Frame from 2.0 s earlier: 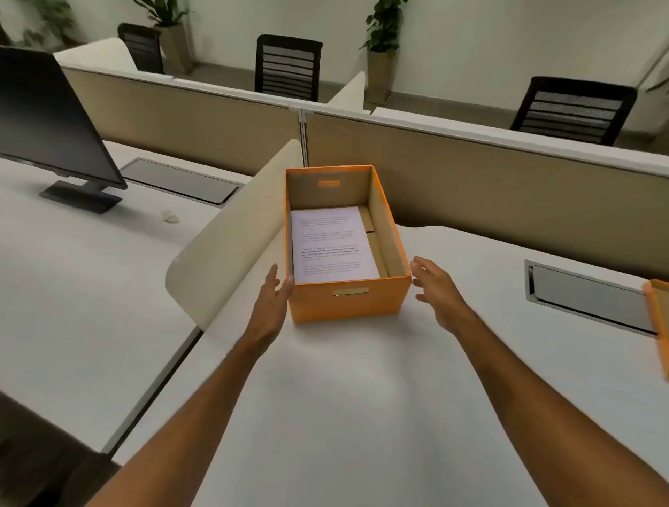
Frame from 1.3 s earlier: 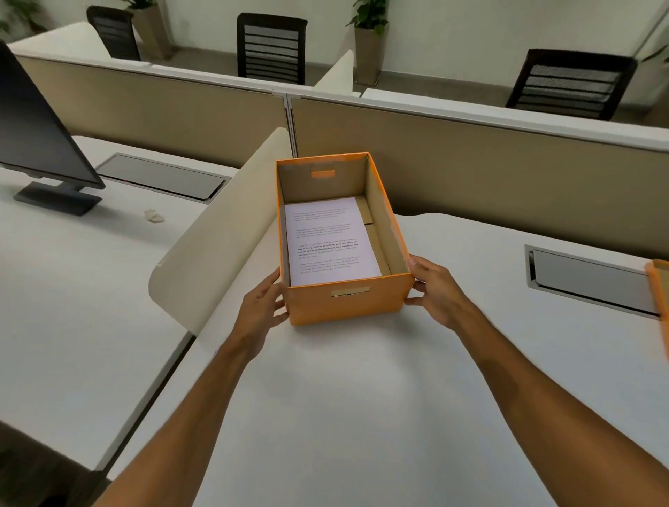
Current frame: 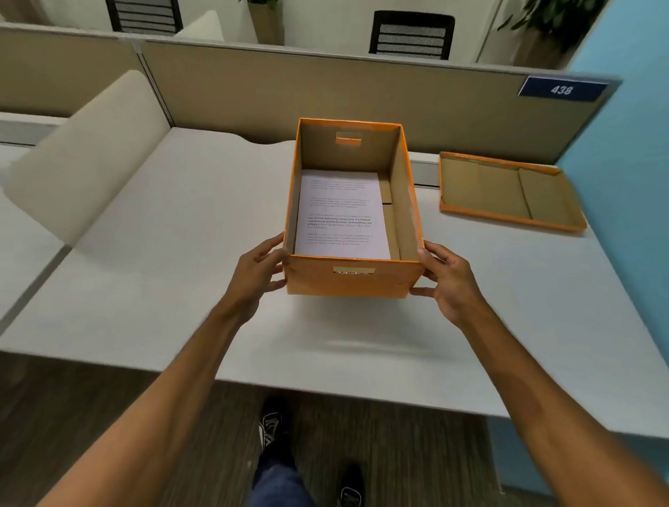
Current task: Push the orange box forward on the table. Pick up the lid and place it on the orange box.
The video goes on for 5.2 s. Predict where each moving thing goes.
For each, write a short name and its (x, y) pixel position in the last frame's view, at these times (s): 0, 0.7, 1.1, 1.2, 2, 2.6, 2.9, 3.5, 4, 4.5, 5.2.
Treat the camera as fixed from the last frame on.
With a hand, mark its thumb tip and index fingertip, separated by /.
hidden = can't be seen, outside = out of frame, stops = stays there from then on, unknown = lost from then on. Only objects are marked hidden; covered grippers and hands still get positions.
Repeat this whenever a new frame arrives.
orange cardboard box: (350, 212) (373, 268) (375, 274) (375, 275) (348, 264) stops
orange box lid: (508, 191) (508, 191) (508, 191) (508, 191) (508, 191) (508, 191) (508, 191) (474, 205) (471, 211) (476, 202) (475, 190)
left hand: (288, 248)/(289, 233) (307, 312)/(309, 297) (306, 323)/(307, 308) (306, 324)/(305, 306) (459, 328)/(447, 281) (569, 278)/(545, 240) (559, 244)/(531, 215) (481, 201)/(454, 193) (468, 200)/(453, 201) (483, 187)/(456, 174) (500, 196)/(463, 173)
right hand: (419, 250)/(417, 240) (451, 327)/(447, 316) (451, 339)/(448, 326) (453, 338)/(450, 325) (536, 328)/(534, 314) (641, 279)/(637, 267) (625, 248)/(623, 238) (586, 221)/(598, 219) (581, 221)/(580, 219) (598, 217)/(600, 211) (652, 238)/(652, 237)

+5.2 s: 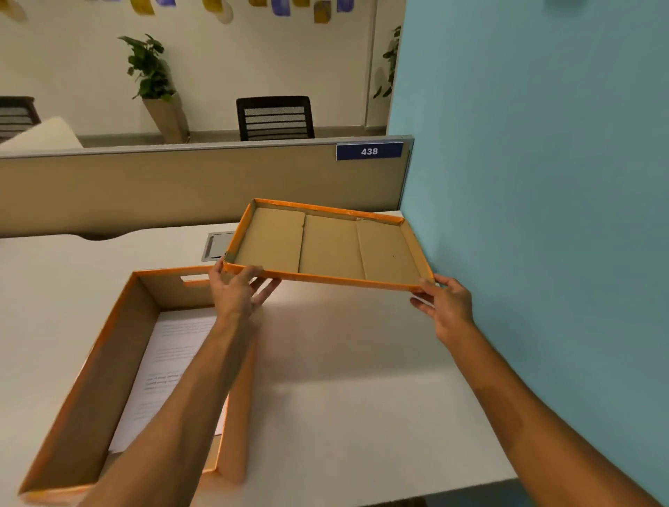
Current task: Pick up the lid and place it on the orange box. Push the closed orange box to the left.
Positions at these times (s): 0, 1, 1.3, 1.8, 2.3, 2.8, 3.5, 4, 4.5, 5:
orange box lid: (329, 246) (190, 280) (172, 234) (167, 266) (161, 320) (168, 347) (178, 350) (180, 349) (197, 358) (200, 370)
left hand: (263, 271)/(230, 254) (27, 292)/outside (0, 353)/outside outside/(14, 359) outside/(9, 389) (23, 427)/(40, 409) (42, 432)/(55, 410) (50, 422)/(52, 396) (88, 313)/(89, 310) (115, 278)/(121, 293)
right hand: (420, 281)/(428, 277) (255, 363)/(272, 342) (194, 369)/(226, 356) (186, 369)/(228, 326) (204, 382)/(221, 362) (205, 393)/(219, 379) (218, 399)/(231, 384) (217, 387)/(230, 374) (229, 289)/(244, 289) (236, 264)/(242, 270)

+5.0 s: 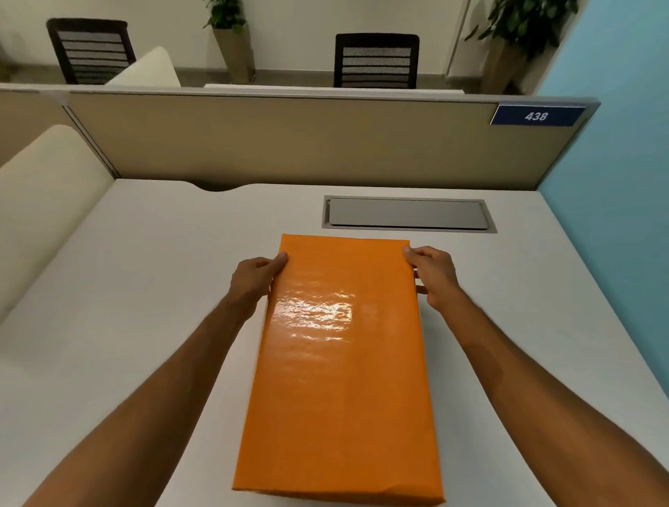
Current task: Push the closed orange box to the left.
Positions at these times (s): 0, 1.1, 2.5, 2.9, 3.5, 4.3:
orange cardboard box: hidden (329, 496) (265, 492) (152, 397) (58, 283) (67, 255)
orange box lid: (343, 350) (345, 351) (269, 324) (179, 266) (102, 199) (104, 186)
left hand: (287, 250)/(284, 264) (282, 297)/(269, 285) (192, 343)/(180, 313) (100, 278)/(99, 259) (39, 202)/(43, 192) (52, 189)/(54, 181)
right hand: (406, 247)/(405, 254) (412, 291)/(419, 288) (342, 323)/(355, 298) (243, 266)/(264, 250) (149, 197)/(175, 192) (141, 186)/(165, 180)

